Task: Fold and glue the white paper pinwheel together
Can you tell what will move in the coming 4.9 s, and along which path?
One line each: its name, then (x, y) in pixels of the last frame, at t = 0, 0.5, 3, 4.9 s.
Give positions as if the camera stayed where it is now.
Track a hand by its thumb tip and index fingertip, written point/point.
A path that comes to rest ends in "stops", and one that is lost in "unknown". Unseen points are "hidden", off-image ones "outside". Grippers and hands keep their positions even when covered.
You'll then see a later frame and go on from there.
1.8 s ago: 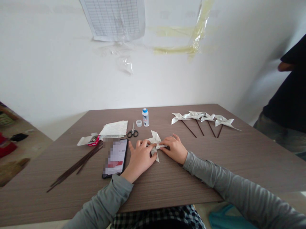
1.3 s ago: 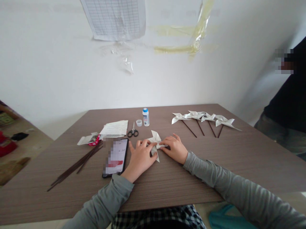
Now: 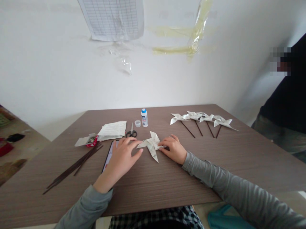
left hand: (138, 148)/(141, 143) (96, 135)/(94, 136) unknown

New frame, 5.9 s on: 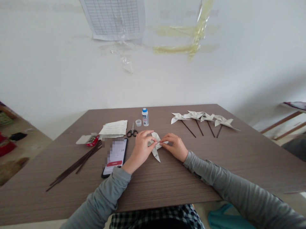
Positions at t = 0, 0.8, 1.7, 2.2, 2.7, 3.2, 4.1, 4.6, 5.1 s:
left hand: (155, 142)/(157, 143) (156, 143)/(157, 145) (155, 143)/(158, 146) (156, 144)/(157, 144) (156, 143)/(157, 145) (150, 137)/(150, 141) (150, 137)/(152, 134) (152, 137)/(151, 134) (150, 140)/(151, 139)

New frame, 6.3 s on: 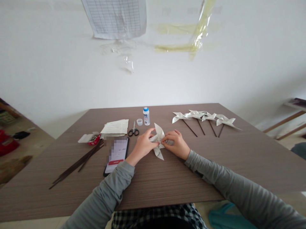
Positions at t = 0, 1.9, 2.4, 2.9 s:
right hand: (161, 144)/(161, 144) (161, 141)/(161, 133) (159, 144)/(161, 144) (159, 144)/(161, 144)

